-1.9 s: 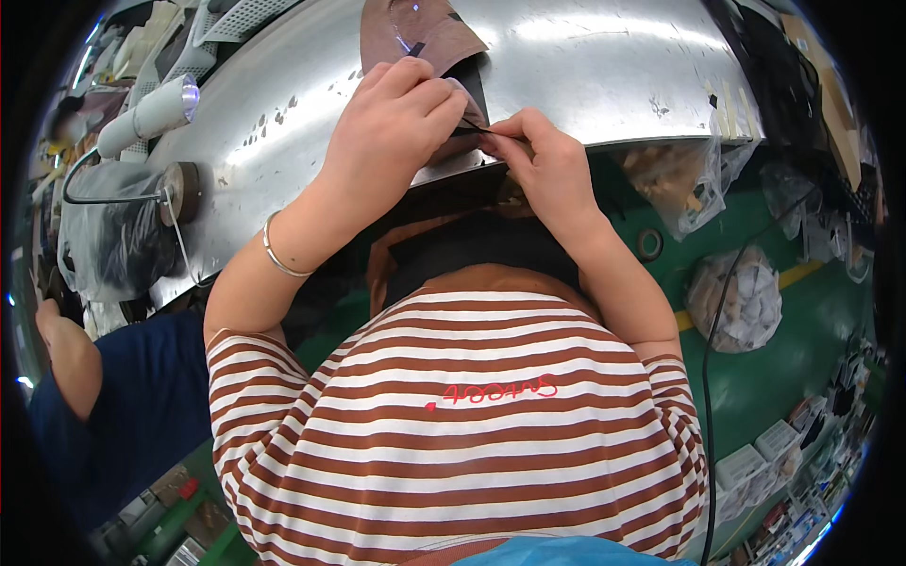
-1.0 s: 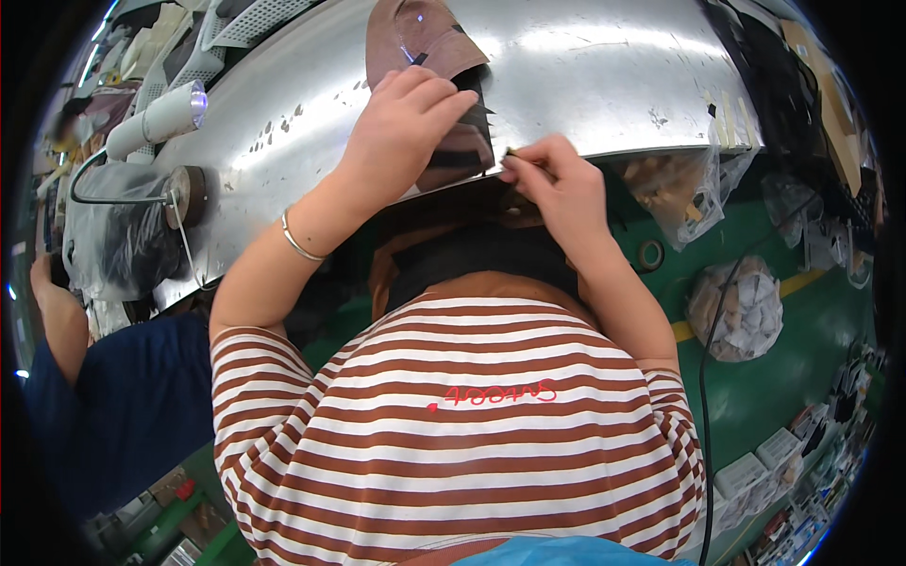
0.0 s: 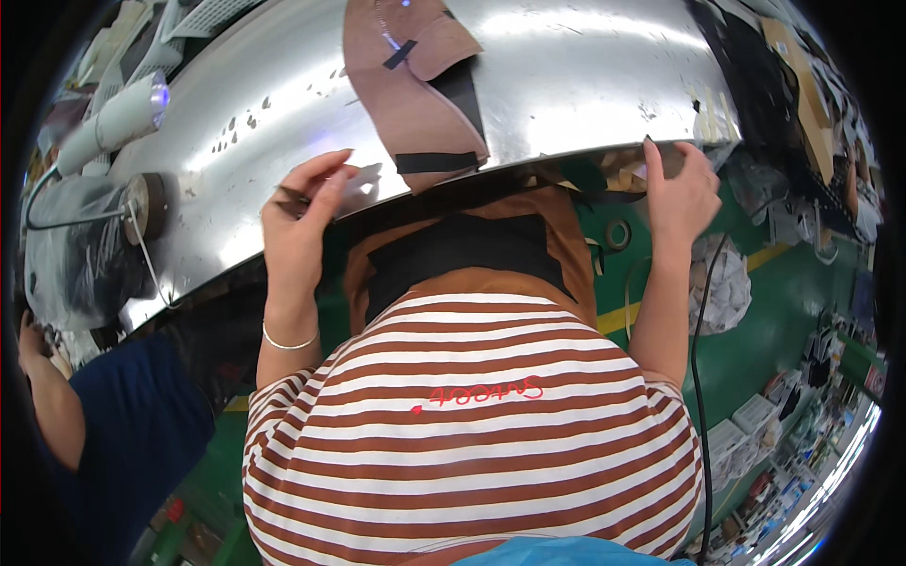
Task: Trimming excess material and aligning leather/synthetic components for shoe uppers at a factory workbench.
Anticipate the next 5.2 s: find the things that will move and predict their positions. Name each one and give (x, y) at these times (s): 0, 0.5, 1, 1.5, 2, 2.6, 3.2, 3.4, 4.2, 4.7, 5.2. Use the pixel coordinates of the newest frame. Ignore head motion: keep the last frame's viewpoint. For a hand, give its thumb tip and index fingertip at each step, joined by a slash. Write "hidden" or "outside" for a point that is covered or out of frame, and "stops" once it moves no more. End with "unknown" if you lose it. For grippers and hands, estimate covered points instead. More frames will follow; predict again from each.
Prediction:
brown shoe upper with black tape: (415, 88) (409, 78) (408, 76) (375, 74) (422, 168) hidden outside stops
black thread snips: (293, 202) (359, 167) (354, 162) (345, 206) (299, 18) (333, 12) (341, 11) (324, 15) stops
left hand: (338, 177)/(345, 159) (414, 158)/(414, 161) (406, 142)/(404, 143) (388, 178)/(373, 132) (436, 27)/(431, 42) unknown
right hand: (662, 148)/(685, 150) (430, 173)/(449, 112) (464, 118)/(464, 107) (434, 171)/(423, 161) (565, 76)/(573, 58) (518, 99)/(513, 92) (535, 106)/(529, 97) (536, 110)/(529, 94) (535, 134)/(525, 112) (530, 127)/(522, 108) (526, 121)/(519, 104)

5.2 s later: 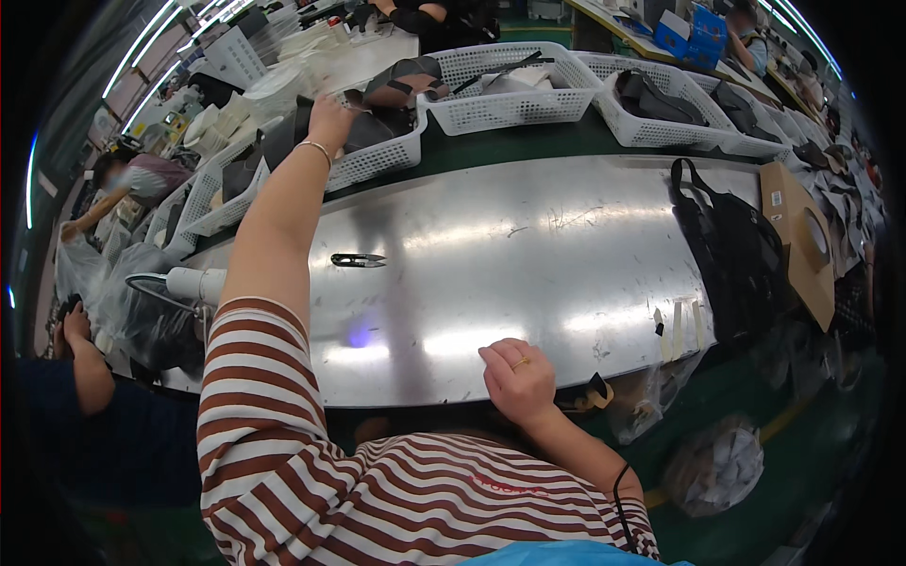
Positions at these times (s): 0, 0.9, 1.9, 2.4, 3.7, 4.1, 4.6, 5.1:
black leather shoe upper: (371, 127) (351, 92) (377, 247) (334, 287) (340, 271) stops
black leather shoe upper: (287, 136) (282, 131) (310, 253) (269, 325) stops
cream fleece lining piece: hidden (379, 129) (379, 129) (379, 129) (340, 106) (345, 124) stops
left hand: (344, 118)/(338, 120) (343, 77)/(340, 74) (380, 233)/(391, 220) (307, 322)/(312, 302) (383, 304)/(391, 277) stops
right hand: (494, 364)/(487, 352) (496, 372)/(487, 360) (499, 349)/(492, 342) (432, 279)/(427, 275) (328, 89)/(337, 82) (358, 128)/(355, 118) (385, 165)/(396, 154) (319, 122)/(315, 129)

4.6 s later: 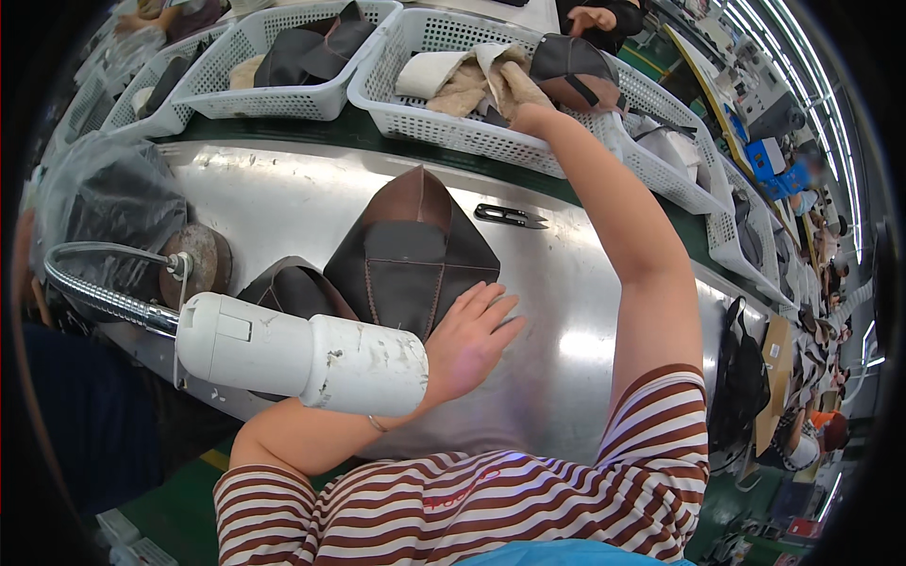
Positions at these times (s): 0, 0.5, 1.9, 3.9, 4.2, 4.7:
small black leather heel piece: hidden (469, 43) hidden (669, 358) stops
left hand: (490, 342)/(522, 321) (498, 344)/(526, 321) (506, 345)/(526, 321) (500, 449)/(517, 428) (516, 453)/(519, 408) (496, 475)/(492, 461)
right hand: (501, 138)/(513, 129) (480, 49)/(461, 51) (414, 119)/(417, 114) (654, 377)/(679, 351) (538, 448)/(545, 441) (528, 451)/(527, 445)

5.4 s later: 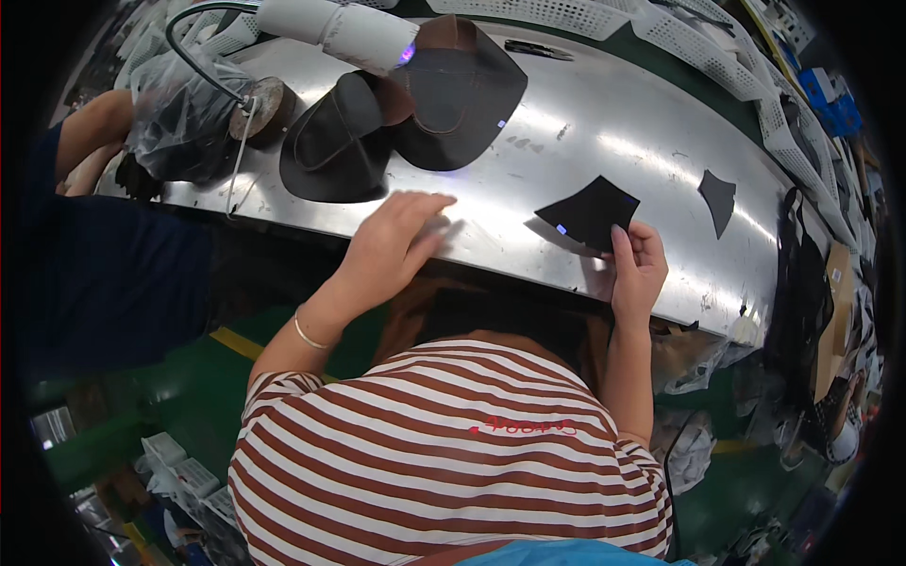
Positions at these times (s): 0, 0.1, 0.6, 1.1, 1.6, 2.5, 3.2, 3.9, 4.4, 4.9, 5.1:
black leather shoe upper: (460, 96) (460, 96) (468, 91) (527, 220) (519, 209) (622, 137) (497, 154) (523, 166) (523, 164) (511, 171) (448, 160)
small black leather heel piece: (590, 215) (590, 212) (572, 219) (648, 276) (591, 290) (712, 300) (706, 303) (679, 285) (653, 293) (641, 294) (614, 278)
left hand: (439, 236)/(446, 205) (458, 194)/(472, 162) (468, 141)/(472, 143) (508, 225)/(520, 224) (573, 111)/(573, 84) (615, 121)/(608, 111) (464, 215)/(507, 194) (600, 224)/(596, 214) (619, 259)/(616, 255) (571, 245)/(563, 237) (513, 215)/(501, 215)
right hand: (615, 230)/(619, 222) (613, 228)/(617, 220) (603, 234)/(608, 217) (668, 249)/(650, 252) (627, 279)/(626, 269) (725, 292)/(717, 294) (715, 289)/(711, 289) (686, 284)/(694, 265) (674, 291)/(672, 281) (657, 290)/(656, 276) (633, 274)/(631, 265)

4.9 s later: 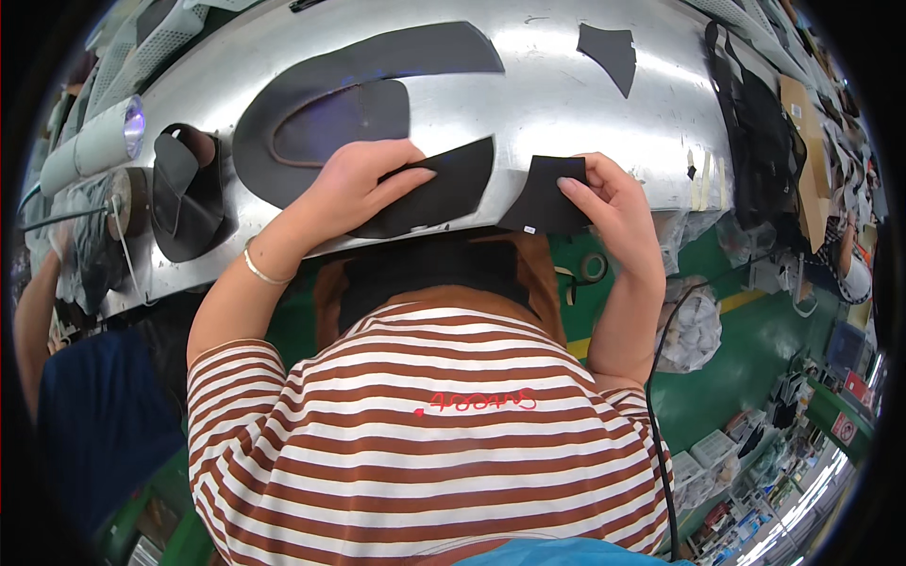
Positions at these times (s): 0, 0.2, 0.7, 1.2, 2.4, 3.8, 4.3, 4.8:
black leather shoe upper: (340, 127) (275, 154) (269, 164) (284, 154) (281, 150) (276, 155) stops
small black leather heel piece: (548, 195) (499, 193) (476, 200) (485, 191) (485, 175) (473, 147) stops
left hand: (427, 177)/(419, 171) (352, 176)/(341, 181) (395, 168)/(394, 166) (430, 154)/(444, 150) (429, 158)/(447, 155) (442, 128)/(444, 143) (442, 128)/(443, 143) (450, 145)/(436, 147)
right hand: (565, 185)/(560, 168) (521, 179)/(517, 168) (495, 184)/(487, 174) (495, 156)/(491, 160) (473, 135)/(484, 150) (483, 165)/(472, 144) (483, 196)/(456, 162) (471, 192)/(456, 167)

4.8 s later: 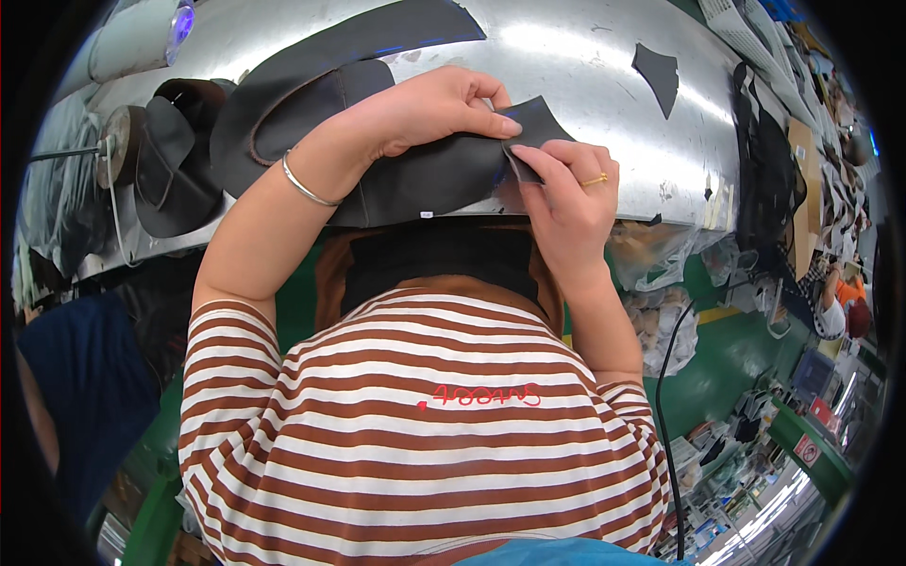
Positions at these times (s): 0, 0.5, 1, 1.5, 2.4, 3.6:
left hand: (518, 131)/(499, 130) (521, 124)/(503, 125) (512, 138)/(500, 141) (514, 134)/(505, 137) (496, 168)/(503, 141) (512, 150)/(508, 131)
right hand: (525, 181)/(523, 154) (522, 186)/(519, 165) (516, 189)/(515, 170) (521, 197)/(513, 172) (507, 186)/(512, 177) (512, 200)/(496, 184)

